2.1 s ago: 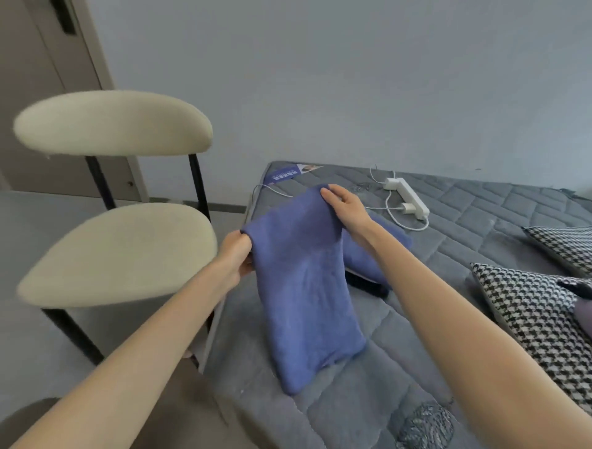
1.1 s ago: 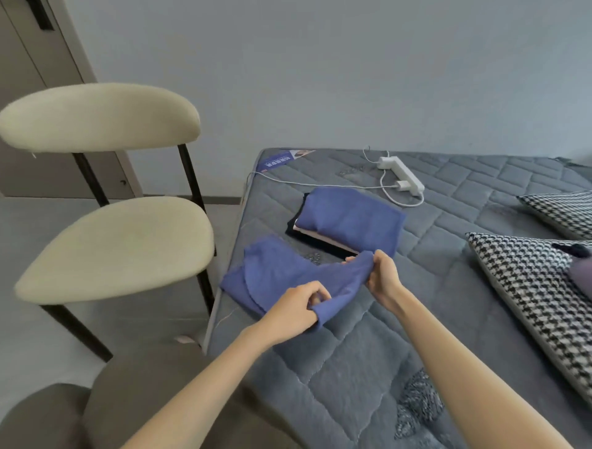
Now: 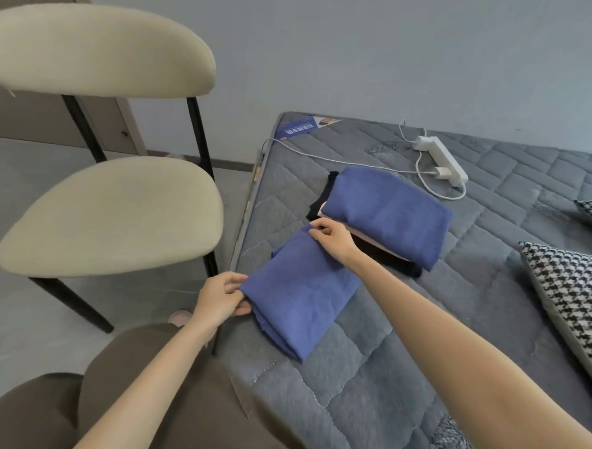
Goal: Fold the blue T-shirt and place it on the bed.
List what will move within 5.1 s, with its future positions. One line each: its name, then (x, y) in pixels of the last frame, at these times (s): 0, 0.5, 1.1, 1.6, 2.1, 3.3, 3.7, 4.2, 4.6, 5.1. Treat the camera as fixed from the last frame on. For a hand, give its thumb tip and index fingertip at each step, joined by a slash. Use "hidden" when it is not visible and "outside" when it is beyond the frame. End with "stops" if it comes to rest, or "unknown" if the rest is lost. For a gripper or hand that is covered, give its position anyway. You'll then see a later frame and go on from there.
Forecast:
blue T-shirt: (301, 289) (299, 292) (297, 290) (288, 267) (372, 194) (388, 209) (383, 209) (382, 208) (345, 221) (305, 253)
stack of folded blue, pink and black clothes: (384, 218) (384, 218) (384, 218) (384, 218) (384, 218) (384, 218) (386, 203) (385, 205) (353, 220) (307, 259)
left hand: (242, 288)/(250, 284) (239, 291)/(224, 287) (266, 291)/(264, 305) (242, 244)/(241, 251) (340, 149)/(340, 166) (381, 191)/(380, 176) (378, 184)/(349, 170) (374, 183)/(351, 170) (328, 195)/(301, 174) (282, 234)/(252, 210)
right hand: (310, 232)/(307, 230) (311, 242)/(321, 242) (304, 246)/(312, 247) (326, 233)/(322, 243) (425, 182)/(415, 184) (400, 206)/(415, 194) (404, 199)/(431, 196) (403, 199)/(427, 196) (369, 210)/(392, 193) (328, 238)/(358, 214)

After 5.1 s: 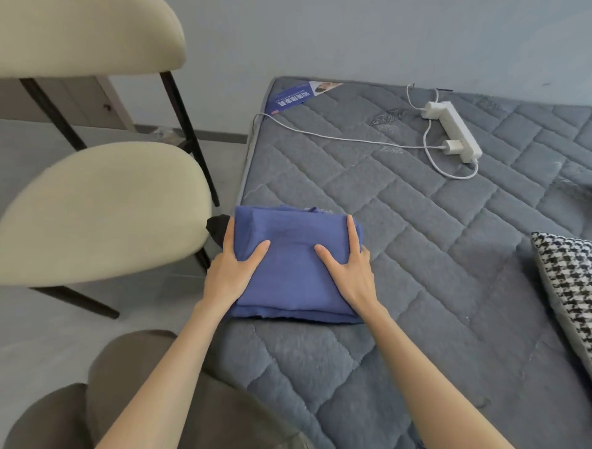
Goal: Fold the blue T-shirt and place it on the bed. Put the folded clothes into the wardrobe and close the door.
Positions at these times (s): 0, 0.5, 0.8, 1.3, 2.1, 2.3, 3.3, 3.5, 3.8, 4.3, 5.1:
blue T-shirt: (292, 259) (286, 256) (180, 212) outside hidden hidden hidden hidden hidden hidden hidden
stack of folded blue, pink and black clothes: (290, 278) (282, 276) (168, 244) outside hidden hidden hidden hidden hidden hidden hidden
left hand: (267, 240)/(234, 213) (259, 238)/(221, 208) (125, 193)/(58, 158) outside unknown
right hand: (317, 243)/(351, 213) (309, 237)/(344, 208) (206, 183)/(251, 137) outside unknown

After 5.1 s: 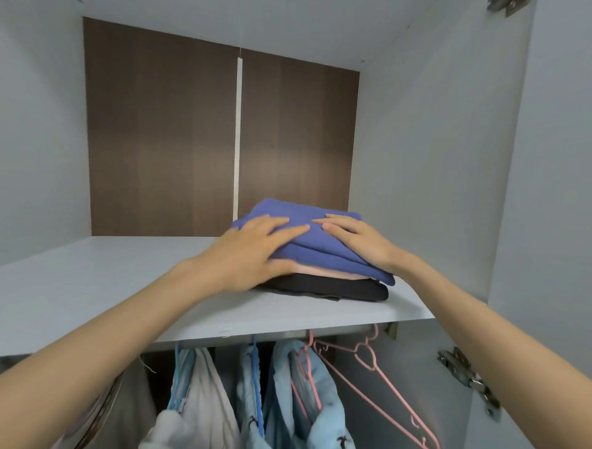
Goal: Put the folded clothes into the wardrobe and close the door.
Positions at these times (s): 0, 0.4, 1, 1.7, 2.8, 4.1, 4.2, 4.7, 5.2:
blue T-shirt: (301, 227) (307, 227) (340, 222) (350, 219) (346, 220) (354, 217) stops
stack of folded blue, pink and black clothes: (314, 269) (311, 269) (336, 258) (357, 253) (358, 255) (352, 242) stops
left hand: (300, 260)/(307, 218) (258, 262)/(298, 226) (283, 234)/(324, 214) (302, 233)/(308, 200) (323, 217)/(317, 218) unknown
right hand: (324, 225)/(311, 221) (334, 230)/(314, 228) (345, 236)/(345, 218) (359, 201)/(360, 204) (351, 206)/(351, 207) outside unknown

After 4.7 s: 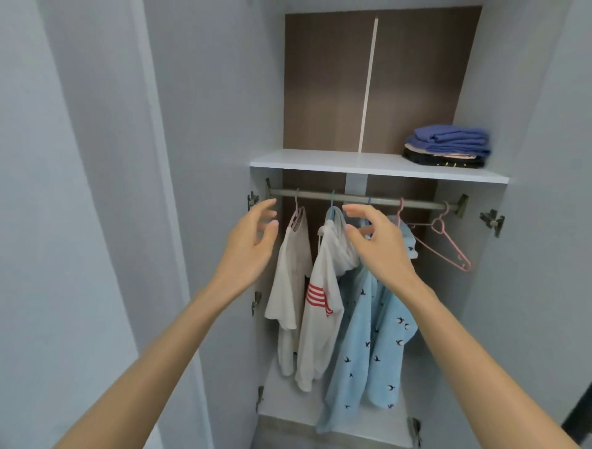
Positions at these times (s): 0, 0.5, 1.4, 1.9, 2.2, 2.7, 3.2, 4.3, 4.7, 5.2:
plain white wardrobe door: (211, 204) (211, 204) (222, 254) (257, 242) (298, 219) (309, 203) (308, 206) (343, 268) stops
left hand: (273, 220)/(275, 199) (174, 273)/(161, 248) (198, 282)/(185, 261) (265, 292)/(251, 253) (323, 273)/(320, 241) (334, 256)/(343, 226) (336, 248)/(341, 221) (351, 258)/(352, 241) (397, 302)/(401, 283) (568, 375)/(566, 338)
right hand: (348, 224)/(344, 204) (265, 254)/(259, 232) (170, 217)/(195, 164) (251, 218)/(263, 173) (335, 208)/(334, 186) (364, 194)/(363, 180) (367, 189)/(364, 177) (393, 251)/(390, 241) (459, 315)/(455, 298) outside

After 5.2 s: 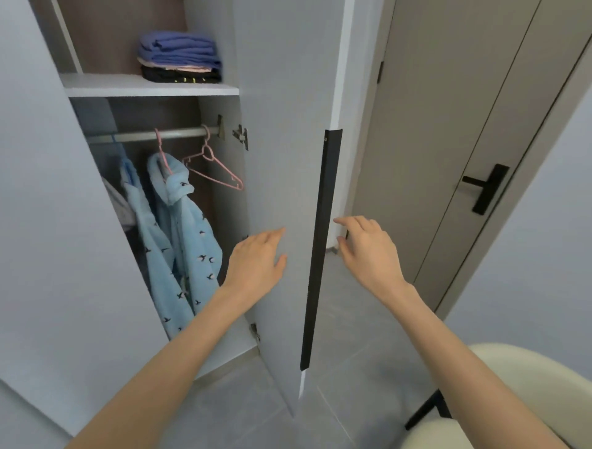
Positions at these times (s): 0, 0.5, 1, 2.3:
white wardrobe door with long black handle: (287, 185) (302, 177) (290, 179) (172, 148)
left hand: (286, 248)/(282, 220) (337, 236)/(306, 194) (310, 237)/(289, 197) (128, 223)/(66, 200)
right hand: (343, 237)/(338, 221) (328, 191)/(327, 166) (303, 195)/(301, 177) (98, 177)/(110, 176)

